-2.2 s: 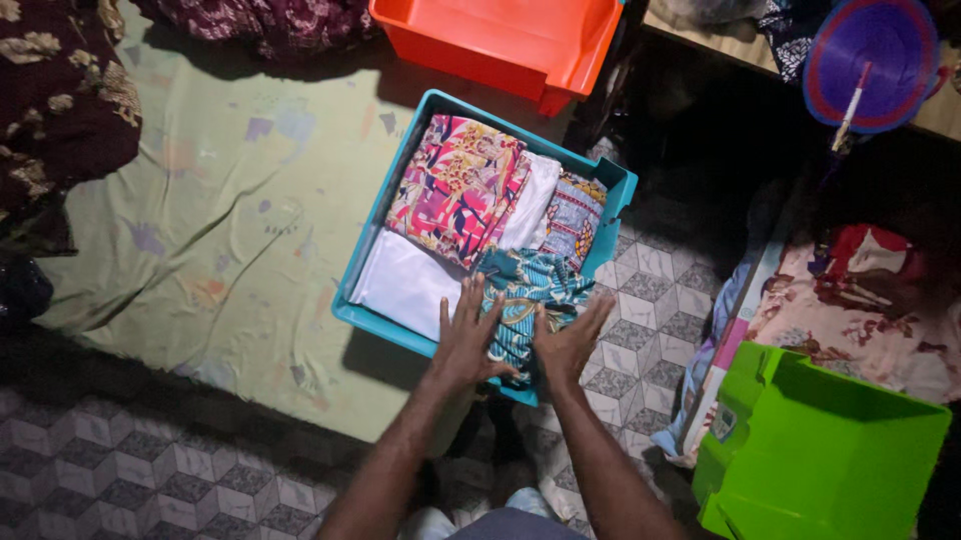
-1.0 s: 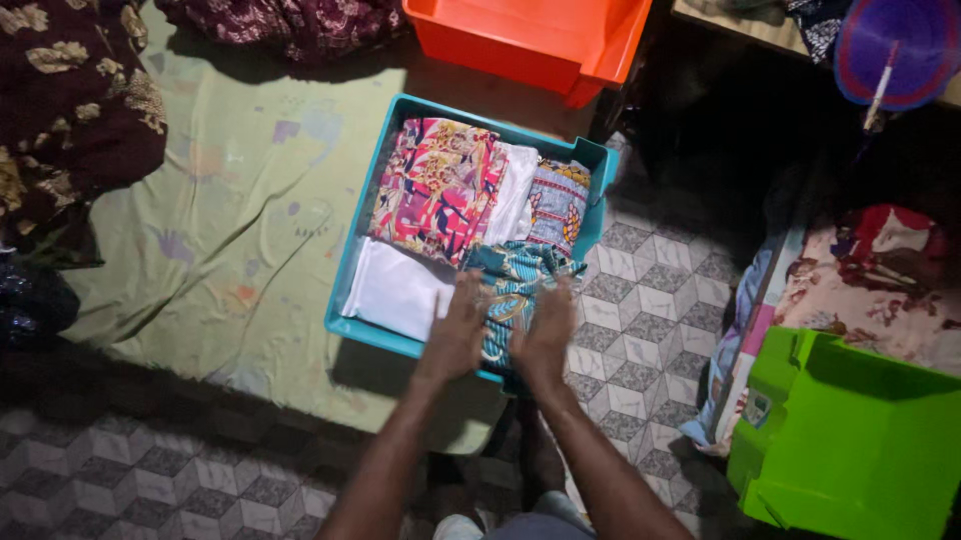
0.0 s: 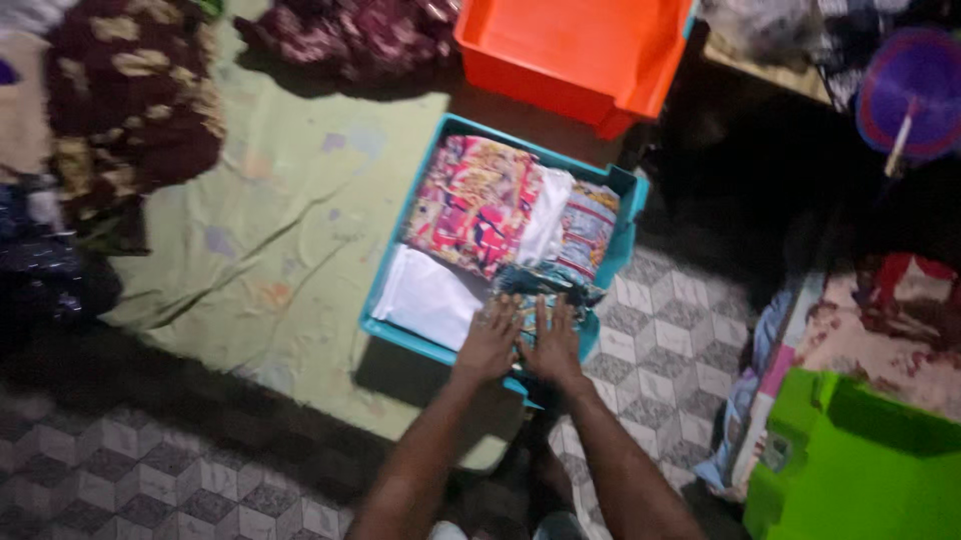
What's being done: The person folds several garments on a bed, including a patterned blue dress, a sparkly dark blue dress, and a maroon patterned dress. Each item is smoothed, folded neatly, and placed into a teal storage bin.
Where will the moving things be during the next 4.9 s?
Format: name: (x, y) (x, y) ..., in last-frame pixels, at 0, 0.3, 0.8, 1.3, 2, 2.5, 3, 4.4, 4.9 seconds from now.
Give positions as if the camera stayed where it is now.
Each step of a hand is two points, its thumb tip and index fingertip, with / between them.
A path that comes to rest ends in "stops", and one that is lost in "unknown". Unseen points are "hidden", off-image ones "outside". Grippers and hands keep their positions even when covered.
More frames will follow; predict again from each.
sparkly dark blue dress: (54, 273) (54, 273) (54, 273) (54, 273) (54, 273) (54, 273) (54, 273) (65, 230) (55, 236)
left hand: (516, 354)/(520, 314) (493, 416)/(489, 373) (367, 499)/(367, 490) (291, 534)/(294, 524) (206, 492)/(211, 483) (121, 359)/(129, 359) (120, 334)/(125, 329) (94, 257)/(80, 231) outside
right hand: (517, 338)/(543, 295) (511, 373)/(537, 336) (432, 486)/(440, 460) (354, 500)/(362, 485) (252, 467)/(266, 459) (90, 344)/(109, 346) (74, 299)/(77, 297) outside (77, 191)/(66, 171)

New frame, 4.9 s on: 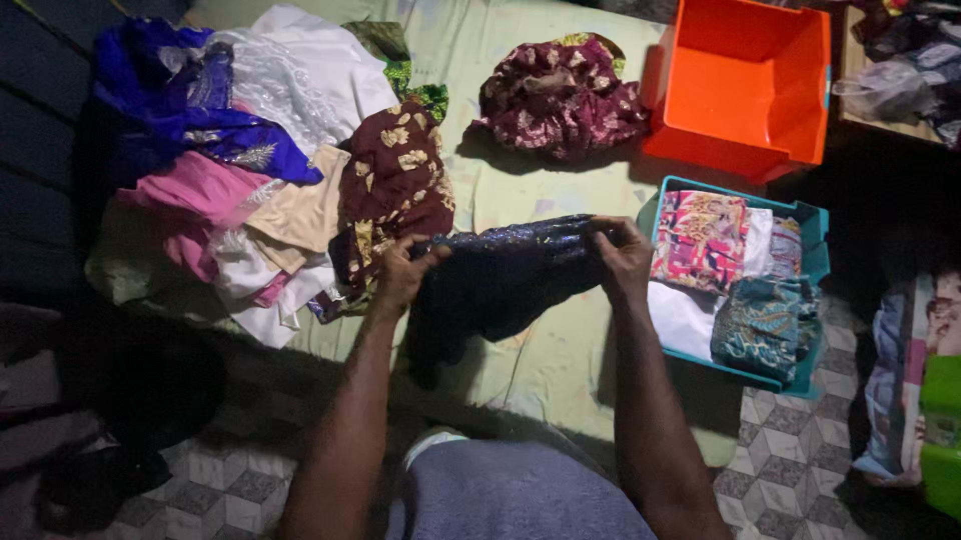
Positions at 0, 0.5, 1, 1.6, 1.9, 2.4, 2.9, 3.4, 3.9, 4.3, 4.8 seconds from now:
sparkly dark blue dress: (503, 278) (527, 271) (524, 290) (517, 300) (518, 258) (520, 258) (531, 312) (533, 318) (496, 358) (484, 355) (528, 256)
left hand: (440, 252)/(438, 246) (432, 205)/(433, 203) (544, 235)/(550, 227) (448, 255)/(454, 236) (422, 204)/(427, 188) (428, 211)/(435, 193) (445, 302)/(446, 284) (430, 310)/(446, 282) (414, 422)/(411, 413) (407, 425)/(401, 418) (480, 212)/(474, 210)
right hand: (595, 236)/(595, 223) (622, 252)/(625, 236) (549, 276)/(566, 217) (595, 296)/(590, 278) (628, 277)/(626, 254) (669, 268)/(668, 235) (635, 304)/(636, 299) (665, 325)/(648, 300) (571, 421)/(569, 420) (559, 432)/(557, 434) (636, 257)/(644, 238)

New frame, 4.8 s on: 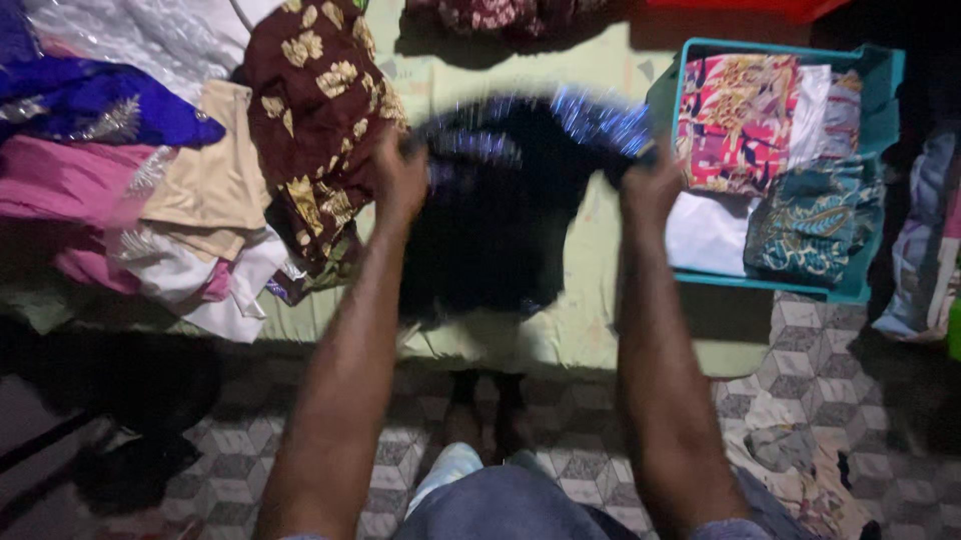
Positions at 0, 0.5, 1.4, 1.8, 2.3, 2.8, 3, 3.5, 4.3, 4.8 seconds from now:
sparkly dark blue dress: (499, 195) (585, 16) (466, 220) (469, 231) (463, 219) (468, 224) (472, 226) (441, 220) (444, 227) (463, 224)
left hand: (421, 146)/(414, 143) (375, 70)/(369, 15) (409, 328)/(407, 318) (429, 359)/(429, 349) (416, 258)/(395, 257) (423, 232)/(420, 235) (409, 237)/(410, 232) (379, 245)/(384, 248) (376, 248)/(385, 243) (385, 240)/(386, 237)
right hand: (642, 166)/(650, 138) (809, 119)/(831, 91) (558, 329)/(559, 312) (579, 339)/(574, 323) (536, 236)/(548, 224) (529, 215)/(538, 216) (549, 218)/(552, 223) (466, 245)/(471, 238) (497, 233)/(496, 244) (561, 221)/(563, 233)

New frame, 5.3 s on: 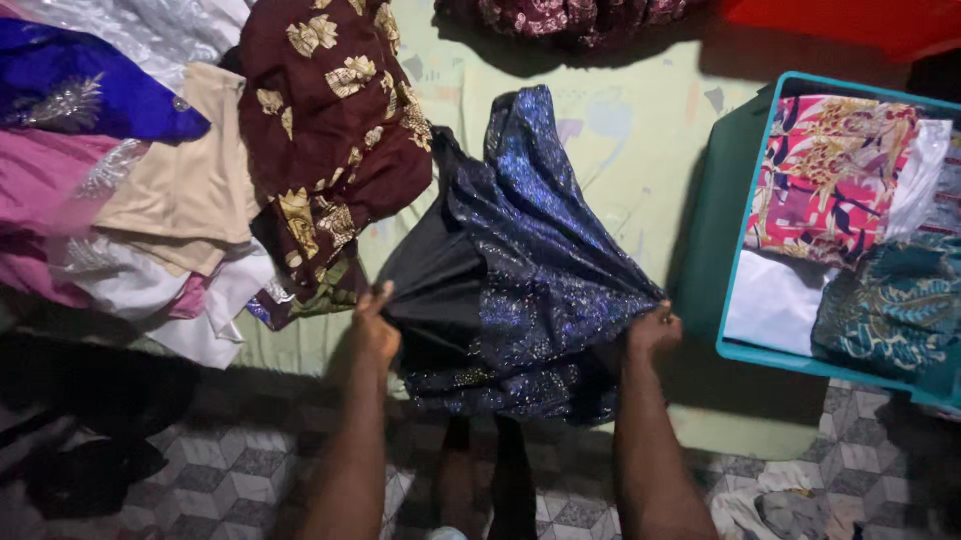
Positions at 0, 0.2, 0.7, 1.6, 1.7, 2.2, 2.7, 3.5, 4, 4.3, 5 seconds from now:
sparkly dark blue dress: (514, 278) (508, 281) (513, 280) (510, 255) (501, 236) (458, 186) (490, 248) (492, 250) (496, 245) (493, 245) (472, 258)
left hand: (389, 286)/(390, 279) (366, 287)/(357, 280) (419, 296)/(413, 290) (339, 294)/(331, 277) (305, 269)/(297, 254) (206, 288)/(186, 271) (353, 390)/(334, 382) (404, 352)/(393, 328) (446, 267)/(431, 241) (408, 252)/(411, 244) (314, 284)/(324, 260)
right hand: (668, 298)/(658, 313) (672, 311)/(657, 325) (538, 285)/(548, 275) (700, 160)/(683, 153) (729, 129)/(713, 119) (751, 208)/(713, 215) (610, 335)/(606, 341) (542, 242)/(551, 221) (552, 224)/(532, 207) (548, 222)/(534, 200) (547, 199)/(548, 186)

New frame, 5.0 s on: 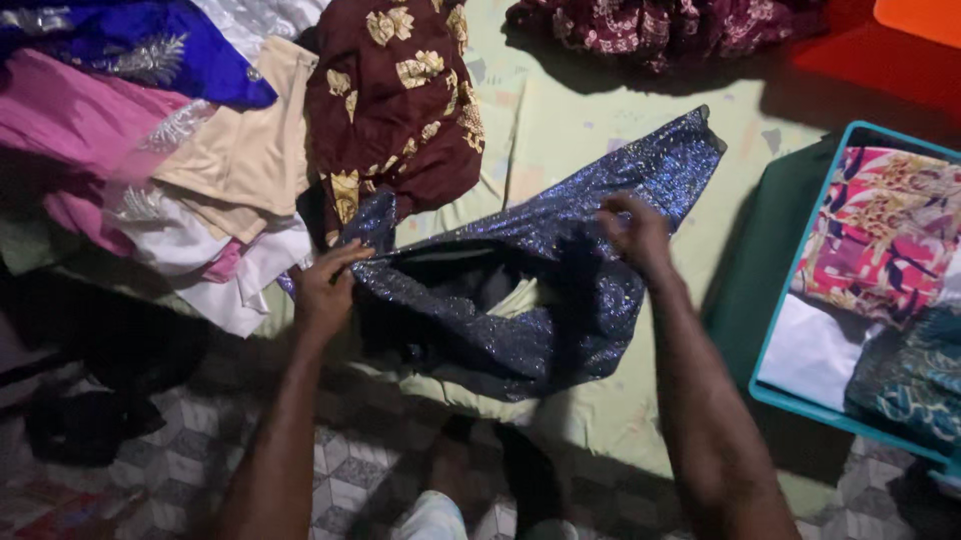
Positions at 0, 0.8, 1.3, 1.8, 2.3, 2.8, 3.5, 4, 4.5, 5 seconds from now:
sparkly dark blue dress: (518, 270) (498, 286) (537, 282) (531, 253) (540, 412) (555, 341) (552, 310) (548, 338) (579, 465) (571, 315)
left hand: (350, 273)/(366, 250) (339, 271)/(357, 245) (344, 285)/(345, 252) (319, 274)/(316, 248) (291, 419)/(304, 382) (436, 245)/(430, 251) (511, 321)/(521, 297) (498, 385)/(550, 354) (452, 456)/(477, 418) (530, 243)/(543, 228)
right hand: (602, 220)/(605, 206) (632, 195)/(613, 168) (683, 266)/(701, 223) (755, 247)/(740, 225) (852, 455)/(834, 432) (711, 239)/(713, 261) (600, 332)/(583, 314) (620, 347)/(617, 316) outside/(671, 486) (658, 276)/(656, 266)

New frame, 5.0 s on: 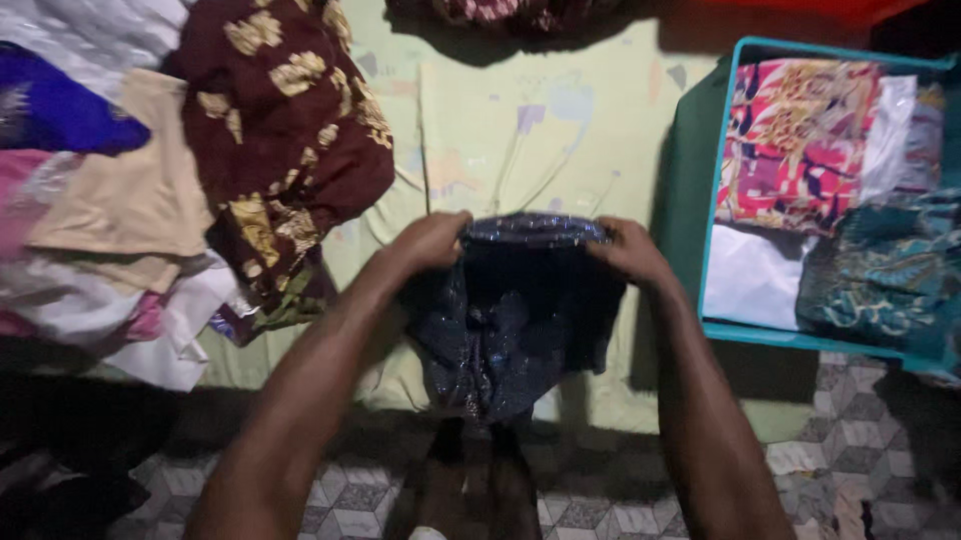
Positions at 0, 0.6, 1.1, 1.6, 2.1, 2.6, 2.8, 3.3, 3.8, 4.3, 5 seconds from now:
sparkly dark blue dress: (514, 307) (518, 240) (503, 236) (501, 245) (504, 239) (502, 244) (495, 244) (495, 252) (499, 288) stops
left hand: (456, 244)/(467, 226) (480, 176)/(463, 160) (381, 165)/(376, 158) (465, 329)/(449, 326) (458, 348)/(453, 334) (441, 295)/(442, 301) (414, 299)/(413, 309) (465, 348)/(438, 334) (449, 384)/(435, 381) (454, 275)/(424, 283) (436, 284)/(391, 261)
right hand: (590, 251)/(588, 241) (608, 182)/(647, 153) (580, 256)/(608, 234) (544, 295)/(555, 290) (489, 358)/(498, 354) (474, 378)/(481, 372) (496, 366)/(502, 363) (569, 331)/(579, 330) (569, 375)/(580, 370) (579, 284)/(609, 278) (576, 298)/(587, 279)

